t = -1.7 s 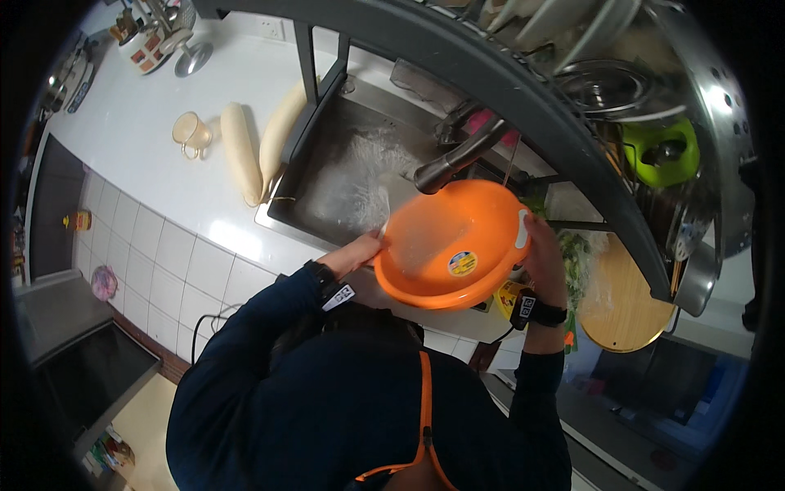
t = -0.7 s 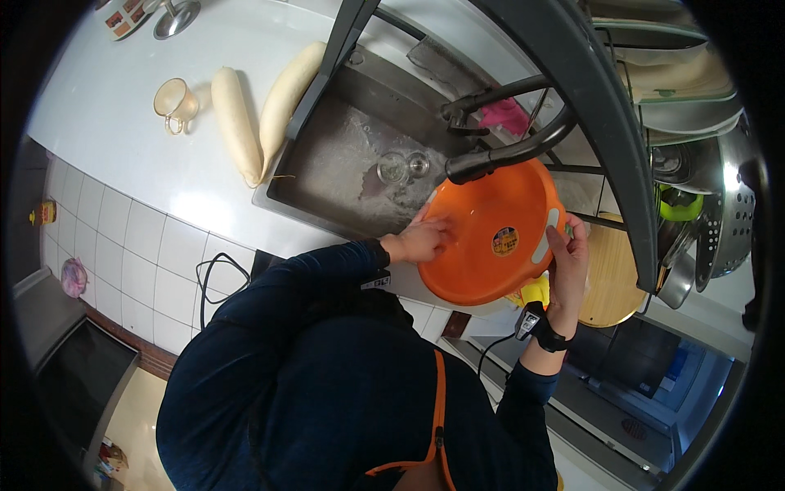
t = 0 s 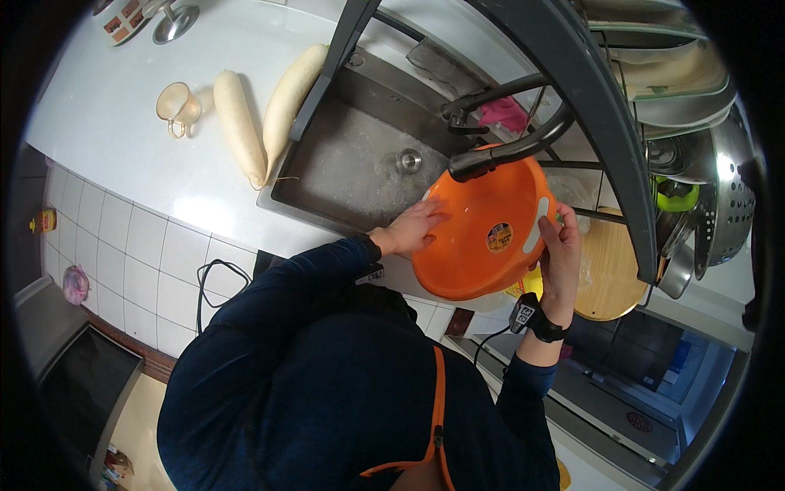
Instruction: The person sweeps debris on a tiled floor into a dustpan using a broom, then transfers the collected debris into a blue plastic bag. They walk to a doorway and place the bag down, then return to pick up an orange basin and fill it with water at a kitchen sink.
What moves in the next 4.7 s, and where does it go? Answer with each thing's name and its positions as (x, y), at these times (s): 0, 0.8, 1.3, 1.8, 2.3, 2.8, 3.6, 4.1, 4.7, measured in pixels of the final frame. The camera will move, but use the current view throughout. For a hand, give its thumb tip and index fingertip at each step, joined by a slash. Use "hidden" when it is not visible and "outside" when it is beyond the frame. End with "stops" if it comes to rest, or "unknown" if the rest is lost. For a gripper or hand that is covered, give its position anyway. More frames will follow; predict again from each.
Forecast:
orange plastic basin: (483, 226) (362, 159) (362, 146) (355, 152) (372, 153) (378, 158) (389, 146) (424, 194) (423, 229)
metal faucet handle: (464, 128) hidden hidden hidden hidden (483, 134) hidden hidden hidden
left hand: (431, 239)/(450, 212) (309, 168)/(304, 152) (313, 161)/(299, 138) (309, 166)/(298, 151) (317, 170)/(313, 163) (322, 176)/(318, 171) (320, 145)/(318, 119) (352, 185)/(340, 176) (354, 187)/(359, 192)
right hand: (544, 217)/(547, 205) (424, 190)/(421, 191) (387, 169)/(388, 171) (408, 148)/(416, 145) (477, 140)/(474, 140) (460, 138)/(462, 130) (428, 195)/(436, 186) (491, 217)/(491, 209) (509, 216)/(507, 207)

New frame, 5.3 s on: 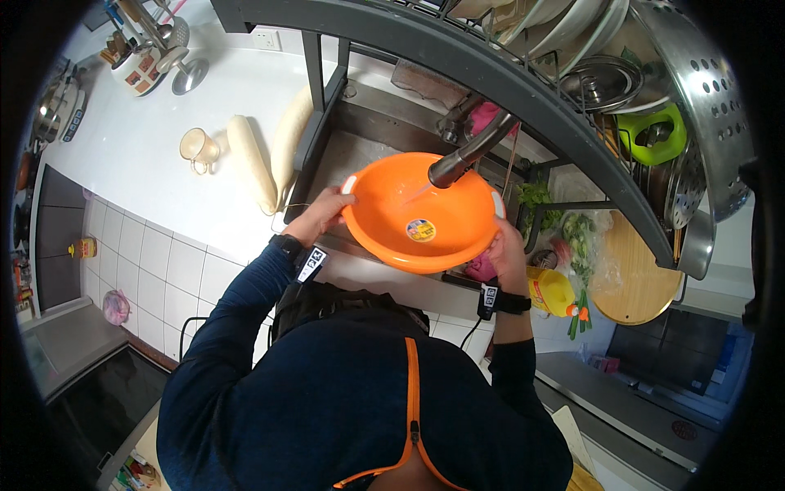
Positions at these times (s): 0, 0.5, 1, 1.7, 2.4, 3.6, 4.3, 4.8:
orange plastic basin: (422, 214) (386, 189) (412, 186) (388, 194) (413, 207) (373, 174) (377, 168) (394, 205)
left hand: (358, 199)/(357, 194) (324, 180)/(319, 158) (348, 198)/(349, 189) (336, 210)/(334, 202) (354, 208)/(358, 207) (319, 204)/(312, 174) (318, 197)/(307, 165) (352, 205)/(354, 207)
right hand: (499, 215)/(493, 216) (440, 224)/(443, 219) (481, 193)/(495, 177) (414, 154)/(412, 166) (484, 187)/(489, 179) (467, 140)/(466, 139) (467, 145)/(474, 129) (467, 151)/(470, 135)

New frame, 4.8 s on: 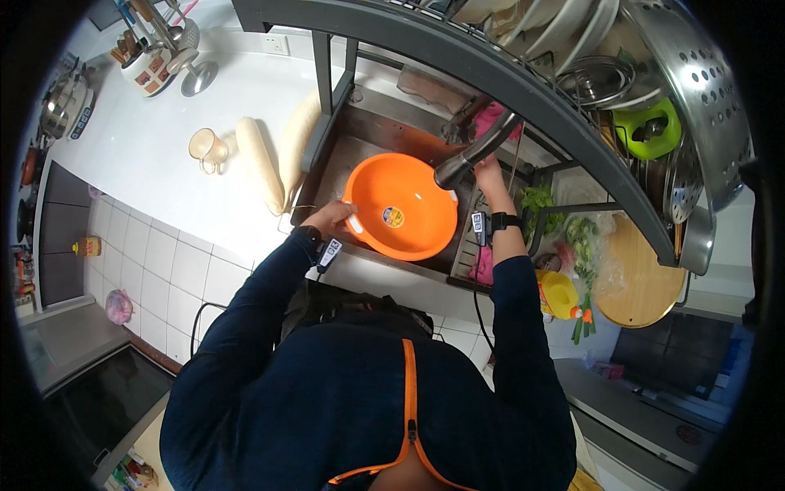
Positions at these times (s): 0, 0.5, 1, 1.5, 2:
orange plastic basin: (400, 207) (394, 202) (382, 239) hidden hidden
left hand: (359, 208)/(360, 211) (366, 207)/(363, 212) (243, 325)/(236, 315) (241, 463)/(247, 458) (248, 481)/(248, 478)
right hand: (471, 156)/(475, 140) (459, 178)/(462, 172) (306, 286)/(302, 280) (206, 395)/(207, 390) (175, 420)/(175, 414)

